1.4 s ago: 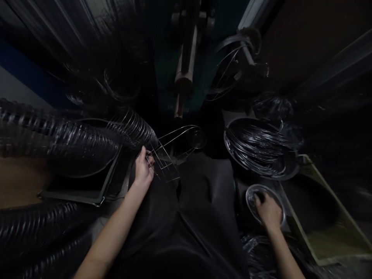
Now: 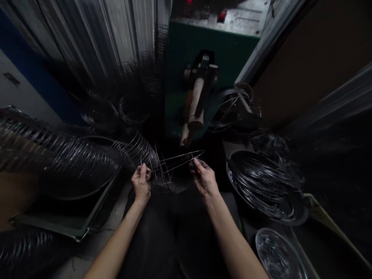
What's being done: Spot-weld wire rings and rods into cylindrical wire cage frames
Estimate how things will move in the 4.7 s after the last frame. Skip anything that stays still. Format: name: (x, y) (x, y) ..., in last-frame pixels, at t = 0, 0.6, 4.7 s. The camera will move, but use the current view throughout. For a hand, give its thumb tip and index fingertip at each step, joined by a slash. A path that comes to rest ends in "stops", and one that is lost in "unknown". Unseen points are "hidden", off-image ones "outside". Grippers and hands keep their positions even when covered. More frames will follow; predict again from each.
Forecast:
right hand: (193, 158)/(196, 159) (188, 154)/(192, 155) (258, 189)/(259, 187)

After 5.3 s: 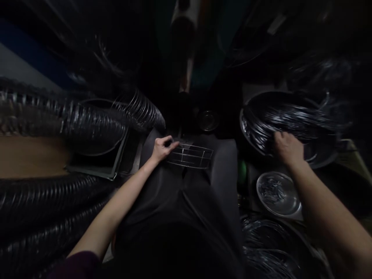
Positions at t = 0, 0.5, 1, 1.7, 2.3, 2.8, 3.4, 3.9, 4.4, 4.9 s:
round wire cage frame: (189, 156) (179, 155) (165, 159) (185, 158) (177, 111) (175, 105) (176, 102) (177, 106) (179, 109) (179, 109)
curved wire rod: hidden (270, 139) (221, 104) (191, 126) (187, 76) (188, 81) hidden hidden hidden hidden
left hand: (178, 142)/(170, 147) (155, 135)/(162, 136) (222, 132)/(239, 138) (176, 159)/(177, 144) (173, 118)/(173, 99) (171, 110)/(171, 92) (170, 105)/(171, 88) unknown
right hand: (275, 137)/(275, 138) (269, 140)/(275, 140) (235, 137)/(219, 145) (185, 123)/(191, 127) (177, 72)/(186, 78) (179, 70)/(186, 74) (176, 64)/(186, 71) (233, 85)/(231, 86) (281, 138)/(274, 135) (315, 125)/(305, 129)

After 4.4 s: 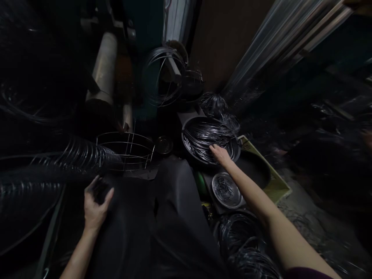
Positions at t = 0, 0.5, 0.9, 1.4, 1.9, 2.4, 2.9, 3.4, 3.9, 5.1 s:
round wire cage frame: (126, 150) (126, 150) (126, 150) (131, 155) (130, 152) (124, 153) (122, 150) (127, 152) (150, 209) (150, 208)
curved wire rod: hidden (217, 147) (164, 153) (159, 131) (127, 126) (126, 131) (128, 129) (129, 127) hidden hidden
left hand: (115, 189)/(98, 176) (179, 203)/(183, 187) (172, 158)/(184, 160) (115, 163)/(104, 135) (112, 158)/(107, 143) (109, 155)/(104, 140) (106, 152)/(102, 138) (107, 155)/(107, 138) (125, 237)/(125, 203) (144, 171)/(148, 176)
right hand: (214, 150)/(210, 149) (213, 151)/(211, 152) (173, 190)/(173, 189) (153, 144)/(155, 142) (119, 117)/(127, 119) (116, 116)/(126, 120) (114, 115)/(124, 118) (122, 107)/(130, 111) (145, 170)/(148, 166) (154, 149)/(146, 141)

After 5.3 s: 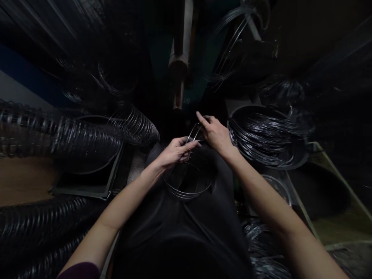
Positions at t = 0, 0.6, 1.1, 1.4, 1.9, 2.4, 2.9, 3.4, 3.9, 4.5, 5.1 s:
round wire cage frame: (188, 177) (186, 167) (184, 169) (181, 171) (181, 169) (180, 155) (180, 126) (179, 120) (177, 119) (175, 121) (171, 119)
left hand: (199, 140)/(198, 144) (196, 124)/(198, 128) (197, 123)/(199, 126) (195, 121)/(199, 124) (173, 189)/(181, 172) (174, 156)/(175, 137) (173, 131)/(171, 112) (172, 121)/(166, 106) (172, 119)/(167, 102) (167, 123)/(157, 107) (165, 119)/(153, 102)
right hand: (203, 128)/(198, 117) (194, 153)/(194, 159) (205, 156)/(200, 157) (195, 163)/(190, 163) (177, 162)/(180, 161) (182, 127)/(188, 129) (179, 101)/(185, 104) (178, 93)/(185, 97) unknown

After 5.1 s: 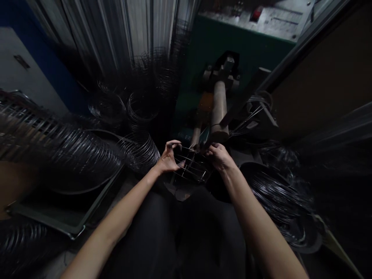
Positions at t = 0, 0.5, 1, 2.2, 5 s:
round wire cage frame: (192, 164) (194, 166) (192, 185) outside (201, 244)
left hand: (184, 161)/(179, 144) (183, 160)/(180, 146) (175, 189)/(180, 166) (196, 206)/(192, 209) unknown
right hand: (201, 143)/(206, 144) (201, 143)/(206, 144) (217, 144)/(218, 151) (234, 245)/(231, 244) (218, 212)/(211, 200)

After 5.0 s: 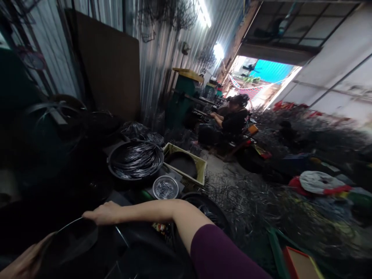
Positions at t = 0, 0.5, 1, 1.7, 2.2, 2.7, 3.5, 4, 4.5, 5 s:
round wire cage frame: (99, 260) outside outside outside outside outside outside outside outside (7, 266)
right hand: (94, 221)/(85, 220) (85, 224)/(71, 224) (62, 211)/(47, 213) (26, 209)/(32, 205) (24, 207)/(29, 203) (15, 209)/(26, 203) (47, 206)/(57, 211) (84, 190)/(81, 193) (149, 187)/(149, 185) (161, 190)/(164, 190)

